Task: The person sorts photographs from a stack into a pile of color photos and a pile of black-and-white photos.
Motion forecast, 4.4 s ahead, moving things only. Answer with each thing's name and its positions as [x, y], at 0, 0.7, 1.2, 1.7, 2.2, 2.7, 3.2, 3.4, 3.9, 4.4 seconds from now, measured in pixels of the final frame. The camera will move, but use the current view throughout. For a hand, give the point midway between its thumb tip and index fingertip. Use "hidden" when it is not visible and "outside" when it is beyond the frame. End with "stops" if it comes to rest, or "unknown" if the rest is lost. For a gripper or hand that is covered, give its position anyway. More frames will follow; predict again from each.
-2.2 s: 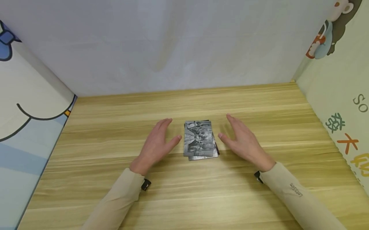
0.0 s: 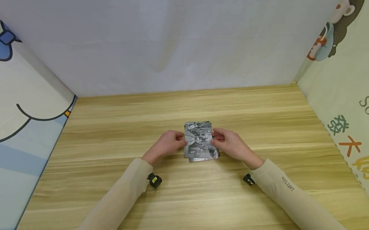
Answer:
black-and-white group photo: [198, 140] [197, 136] [196, 135] [199, 137] [200, 138] [196, 137] [190, 138] [188, 138] [179, 141] [172, 141]
left hand: [182, 142] [184, 137] [182, 133] [183, 137] [183, 134] [179, 133] [174, 134] [171, 136] [162, 138] [156, 138]

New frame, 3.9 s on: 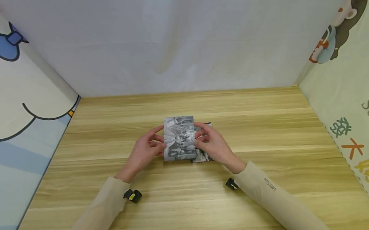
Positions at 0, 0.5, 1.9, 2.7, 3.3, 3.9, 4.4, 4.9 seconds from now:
black-and-white group photo: [179, 138] [173, 138] [159, 147] stops
left hand: [164, 135] [158, 135] [145, 141] [146, 143] [145, 145] [143, 139] [150, 136] [164, 137]
right hand: [191, 132] [185, 130] [171, 137] [169, 140] [169, 140] [168, 139] [174, 137] [186, 136]

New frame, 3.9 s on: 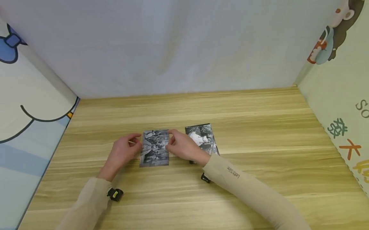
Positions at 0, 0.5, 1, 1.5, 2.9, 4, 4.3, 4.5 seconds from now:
left hand: [141, 138] [148, 135] [161, 135] [173, 131] [185, 139] stops
right hand: [165, 137] [172, 135] [183, 135] [198, 130] [210, 136] [208, 135] stops

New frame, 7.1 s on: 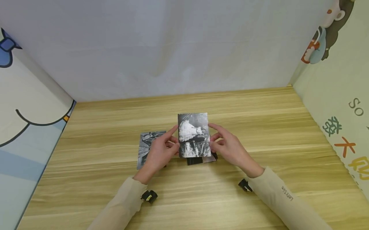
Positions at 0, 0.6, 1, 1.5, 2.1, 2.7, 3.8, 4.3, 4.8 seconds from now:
black-and-white photo of a white dress: [194, 135] [184, 128] [179, 126] [174, 126] [171, 129] [166, 131] [157, 134] [153, 135] [152, 136]
left hand: [177, 133] [169, 126] [164, 123] [159, 123] [156, 126] [151, 127] [142, 130] [139, 131] [137, 132]
right hand: [206, 132] [196, 127] [190, 124] [185, 124] [183, 127] [179, 128] [170, 131] [167, 132] [165, 132]

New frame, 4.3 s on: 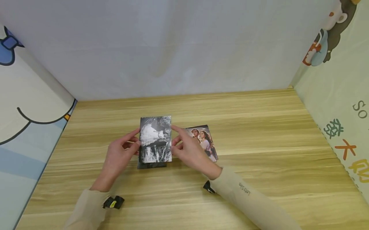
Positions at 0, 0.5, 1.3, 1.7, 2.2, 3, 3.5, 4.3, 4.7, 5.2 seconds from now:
black-and-white photo of a white dress: [156, 139] [154, 140] [152, 143] [152, 144] [152, 146] [152, 148] stops
left hand: [140, 135] [139, 136] [139, 139] [138, 139] [139, 140] [140, 143] [140, 144] [140, 145] [139, 141] [144, 137]
right hand: [169, 136] [167, 136] [165, 138] [165, 139] [165, 139] [165, 141] [165, 143] [163, 143] [165, 141] [170, 138]

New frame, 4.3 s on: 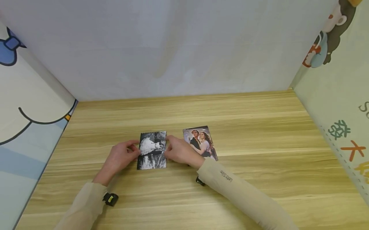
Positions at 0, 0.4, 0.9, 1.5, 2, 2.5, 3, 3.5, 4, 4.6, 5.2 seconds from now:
left hand: [140, 145] [140, 142] [144, 137] [161, 140] [172, 137] [180, 140] [184, 141] [187, 141] [187, 142] [185, 142] [184, 140]
right hand: [163, 143] [165, 142] [170, 139] [188, 140] [201, 135] [207, 136] stops

